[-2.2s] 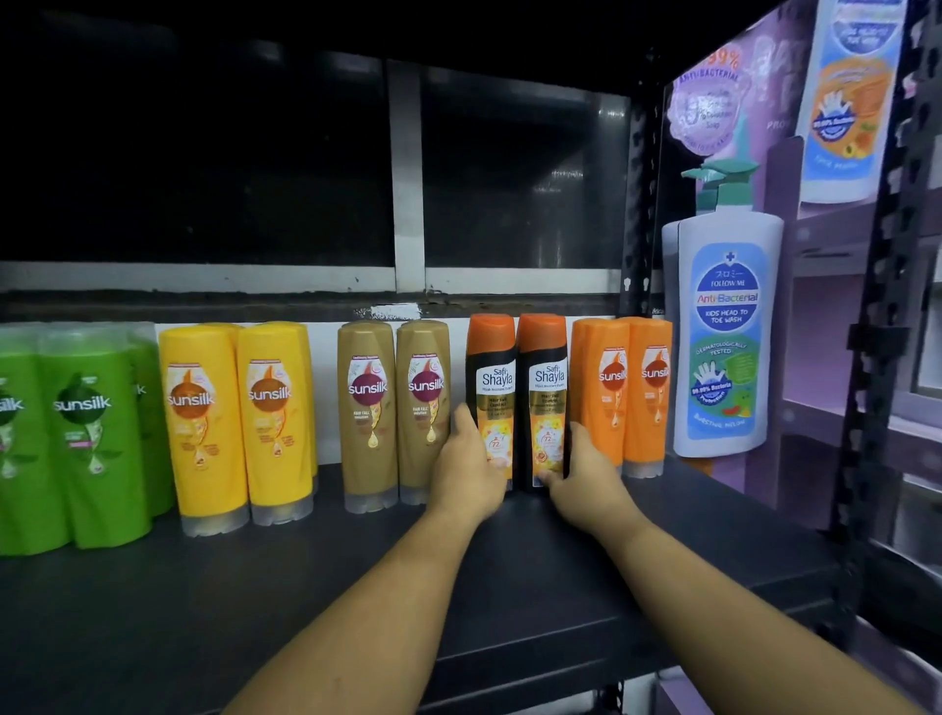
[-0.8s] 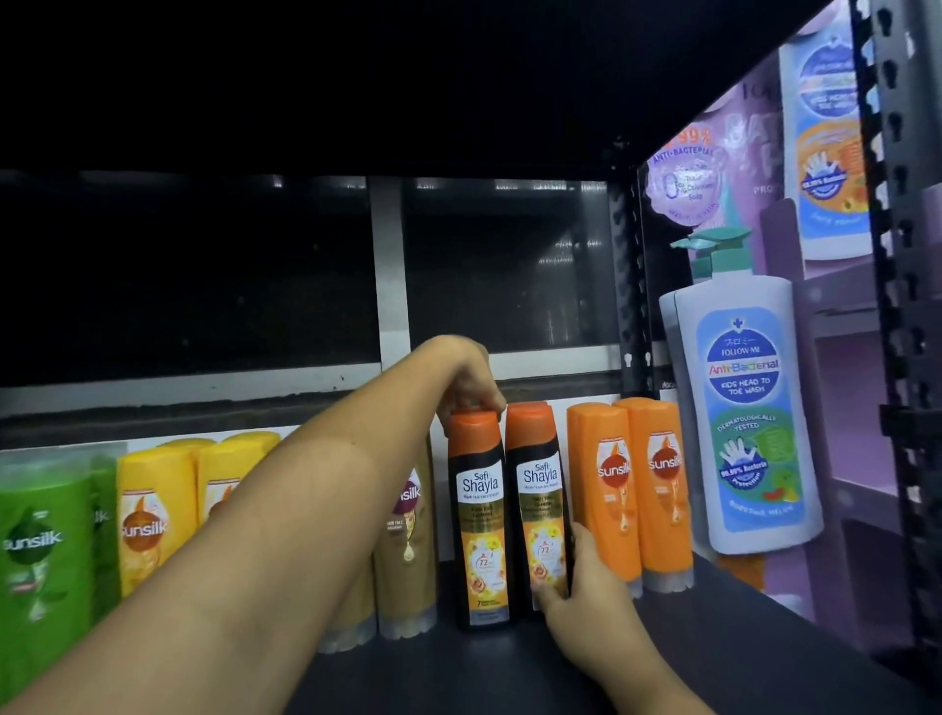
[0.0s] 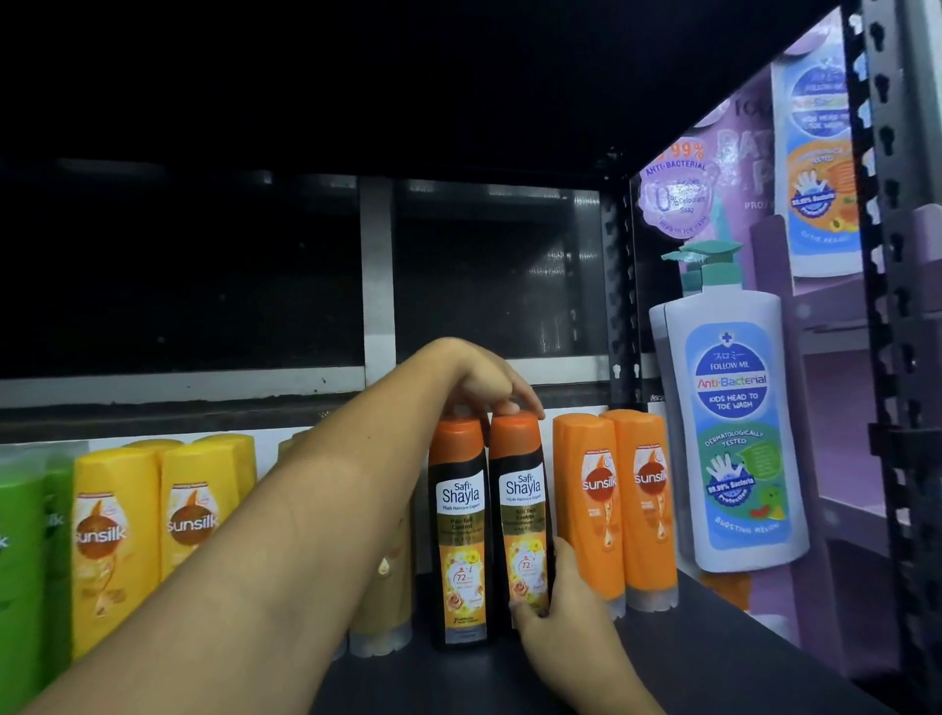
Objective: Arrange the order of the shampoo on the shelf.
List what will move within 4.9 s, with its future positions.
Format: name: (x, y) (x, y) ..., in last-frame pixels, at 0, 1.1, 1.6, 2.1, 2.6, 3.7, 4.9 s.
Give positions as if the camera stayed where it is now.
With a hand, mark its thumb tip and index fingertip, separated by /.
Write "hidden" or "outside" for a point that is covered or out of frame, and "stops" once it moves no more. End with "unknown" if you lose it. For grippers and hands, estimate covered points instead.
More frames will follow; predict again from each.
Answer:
left hand: (507, 417)/(539, 417) (494, 430)/(538, 431) (493, 428)/(540, 422) (476, 480)/(440, 414) (461, 617)/(438, 536) (460, 605)/(440, 574) (278, 698)/(275, 692)
right hand: (510, 602)/(528, 536) (513, 601)/(529, 536) (520, 595)/(531, 536) (518, 605)/(532, 540) (522, 604)/(533, 541) (520, 593)/(539, 545) (300, 713)/(331, 635)

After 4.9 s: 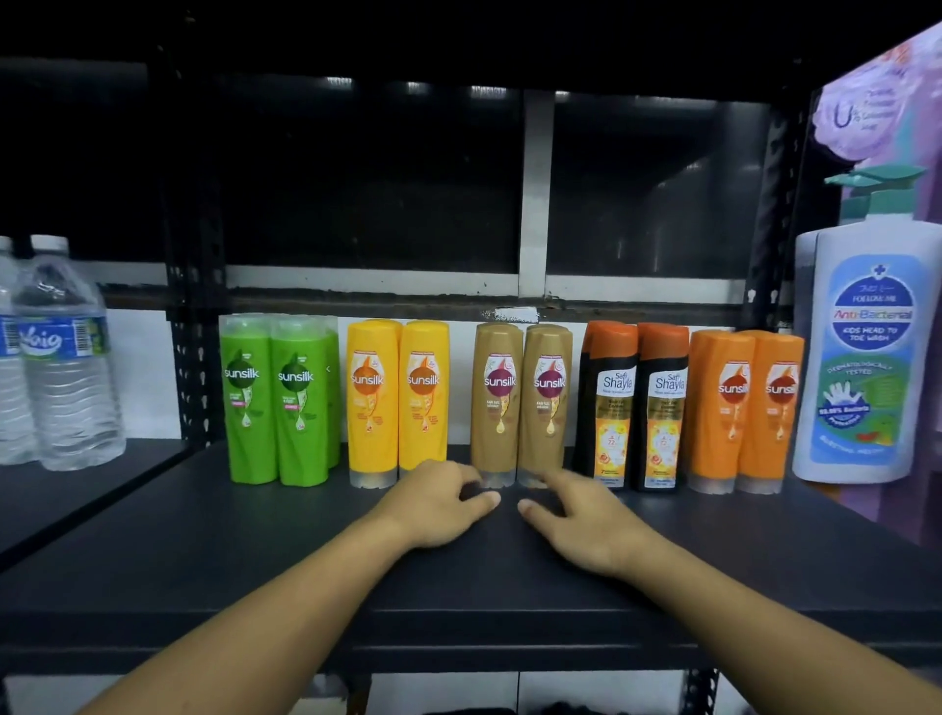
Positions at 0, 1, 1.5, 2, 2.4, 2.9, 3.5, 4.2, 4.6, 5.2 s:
left hand: (499, 492)/(485, 492) (504, 446)/(485, 406) (504, 451)/(488, 397) (507, 451)/(488, 394) (509, 388)/(491, 344) (522, 336)/(503, 337) (511, 340)/(508, 341) (563, 334)/(564, 330) (560, 333)/(565, 335) (523, 334)/(521, 337)
right hand: (519, 500)/(524, 464) (537, 454)/(557, 414) (540, 458)/(560, 417) (539, 459)/(559, 420) (540, 440)/(573, 396) (535, 447)/(568, 397) (535, 449)/(563, 402) (529, 450)/(561, 402) (529, 454)/(564, 403) (539, 434)/(568, 396)

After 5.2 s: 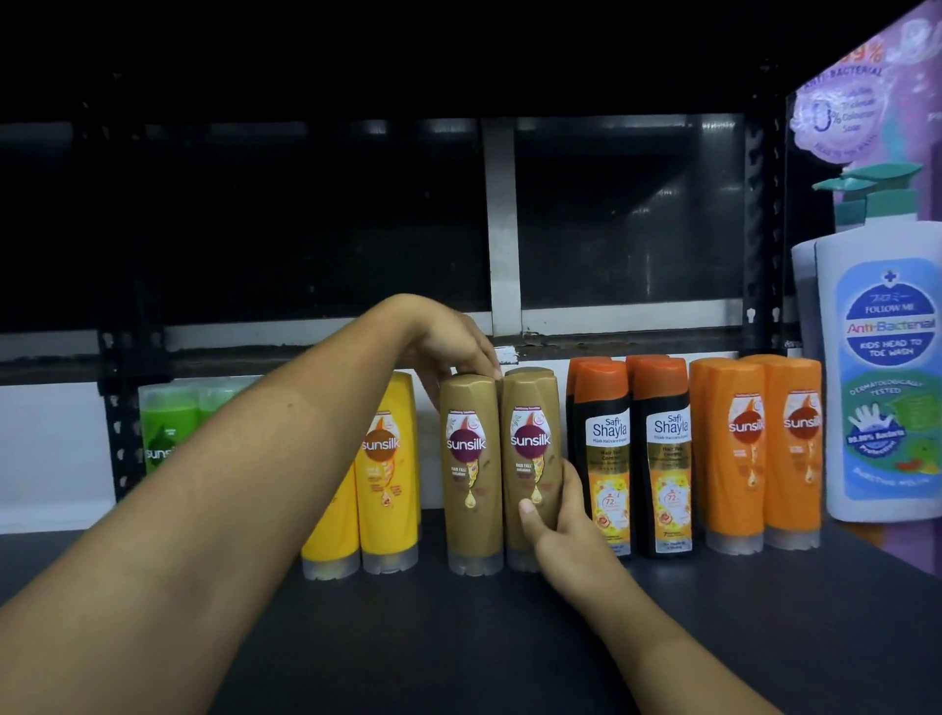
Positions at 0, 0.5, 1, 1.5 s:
left hand: (494, 381)/(495, 383) (486, 375)/(486, 387) (504, 358)/(463, 320) (490, 528)/(434, 434)
right hand: (521, 500)/(554, 449) (528, 496)/(546, 450) (530, 501)/(543, 458) (529, 533)/(545, 472)

